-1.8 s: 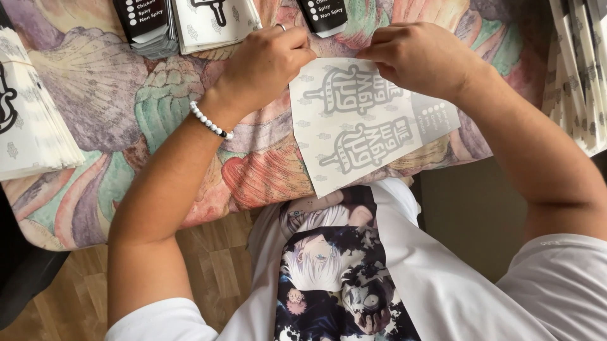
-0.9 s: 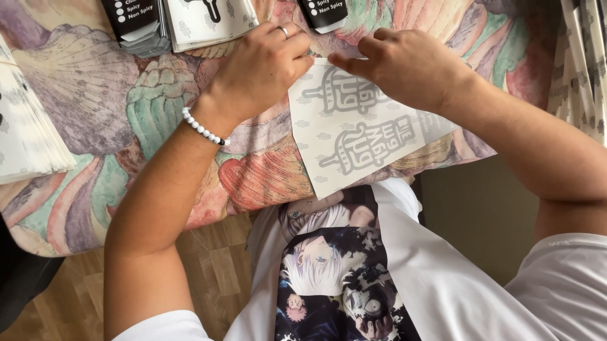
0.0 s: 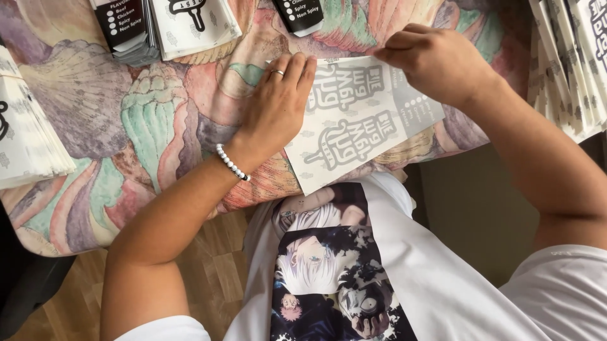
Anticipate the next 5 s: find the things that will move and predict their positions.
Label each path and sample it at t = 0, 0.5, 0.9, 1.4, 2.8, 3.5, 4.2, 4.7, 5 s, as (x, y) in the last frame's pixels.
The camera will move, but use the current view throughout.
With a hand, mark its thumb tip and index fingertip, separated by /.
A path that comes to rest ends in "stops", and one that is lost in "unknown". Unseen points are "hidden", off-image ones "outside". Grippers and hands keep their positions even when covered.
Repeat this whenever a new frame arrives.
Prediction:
printed shawarma paper wrapper: (353, 116) (355, 118) (351, 118) (355, 118) (346, 120) (339, 121) (353, 119) (429, 35) (384, 22)
left hand: (295, 87)/(312, 58) (300, 88)/(314, 58) (291, 82)/(326, 57) (306, 82)/(336, 59) (294, 74)/(313, 58) (307, 73)/(310, 62) (364, 99)/(358, 45) (370, 43)/(363, 26) (326, 47)/(314, 65)
right hand: (402, 52)/(374, 53) (414, 65)/(387, 55) (417, 64)/(370, 53) (418, 63)/(363, 55) (343, 85)/(341, 82) (335, 78)/(327, 72) (441, 68)/(422, 56) (480, 68)/(494, 8) (419, 49)/(418, 28)

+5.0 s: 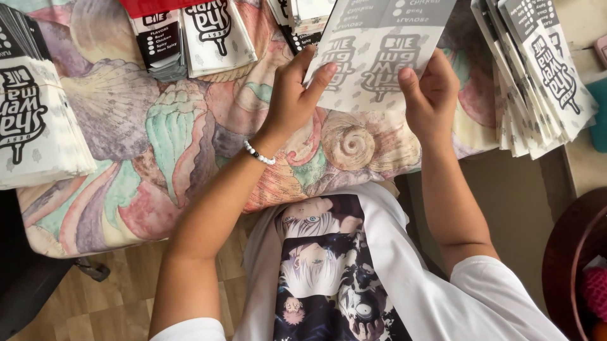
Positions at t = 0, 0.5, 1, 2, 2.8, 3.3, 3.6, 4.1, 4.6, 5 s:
printed shawarma paper wrapper: (377, 49) (386, 107) (369, 97) (369, 97) (363, 104) (357, 102) (359, 102) (363, 101) stops
left hand: (333, 66)/(322, 82) (296, 62)/(297, 51) (301, 88)/(298, 73) (305, 118)/(311, 116) (303, 122)/(305, 127) (306, 126)/(306, 127) (304, 127)/(306, 129) (303, 128)/(304, 130) (302, 128)/(303, 127) (302, 132)/(301, 133)
right hand: (405, 70)/(403, 56) (392, 66)/(392, 62) (363, 61)/(364, 59) (336, 143)/(332, 132) (328, 125)/(328, 125) (330, 125)/(329, 127) (334, 126)/(333, 130) (349, 131)/(343, 124) (366, 126)/(360, 123) (390, 126)/(371, 123)

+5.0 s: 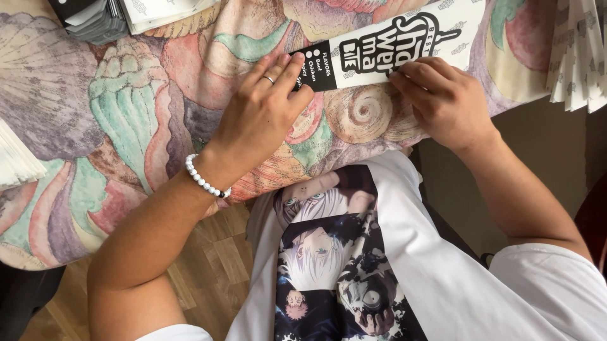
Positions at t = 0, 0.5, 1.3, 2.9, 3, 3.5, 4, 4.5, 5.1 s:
left hand: (300, 95)/(299, 96) (308, 96)/(302, 95) (304, 96)/(305, 96) (299, 100)/(328, 83) (300, 103)/(329, 83) (295, 96)/(331, 86) (306, 91)/(324, 71) (302, 99)/(345, 76) (300, 95)/(333, 68)
right hand: (416, 78)/(391, 75) (413, 77)/(401, 74) (435, 73)/(421, 72) unknown

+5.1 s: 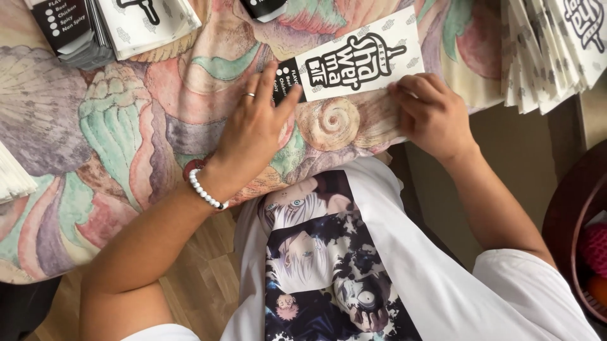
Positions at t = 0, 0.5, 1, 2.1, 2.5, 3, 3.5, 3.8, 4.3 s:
printed shawarma paper wrapper: (343, 66) (344, 66) (344, 64) (341, 66) (341, 62) (392, 58) outside outside outside
left hand: (274, 112)/(301, 86) (268, 107)/(296, 97) (264, 108)/(296, 100) (300, 60)/(290, 55) (300, 53)/(282, 53) (352, 37)/(347, 9) outside outside outside
right hand: (404, 92)/(392, 94) (349, 104)/(339, 106) (409, 90)/(401, 91) (391, 29)/(394, 18) (390, 48)/(398, 47) (436, 32)/(434, 38) outside outside outside

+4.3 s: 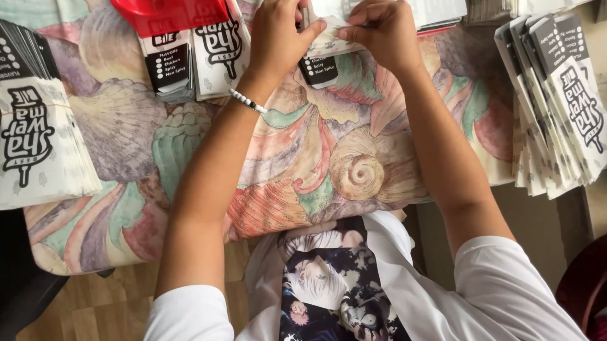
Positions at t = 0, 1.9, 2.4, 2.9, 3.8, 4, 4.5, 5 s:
printed shawarma paper wrapper: (341, 14) outside outside outside (375, 97) (367, 108) (369, 106) (368, 99)
left hand: (326, 25)/(308, 13) (330, 12)/(323, 9) unknown

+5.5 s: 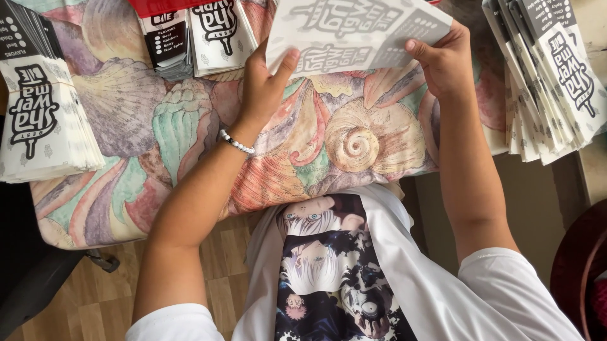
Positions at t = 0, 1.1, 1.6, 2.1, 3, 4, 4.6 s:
printed shawarma paper wrapper: (353, 30) (352, 30) (350, 29) (350, 65) (348, 135) stops
left hand: (297, 53)/(300, 47) (296, 52)/(303, 45) (295, 51)/(302, 44) (305, 98)/(309, 108) (297, 83)/(303, 81) (294, 88)/(299, 83) (307, 87)/(297, 89)
right hand: (404, 44)/(410, 23) outside/(426, 6) unknown

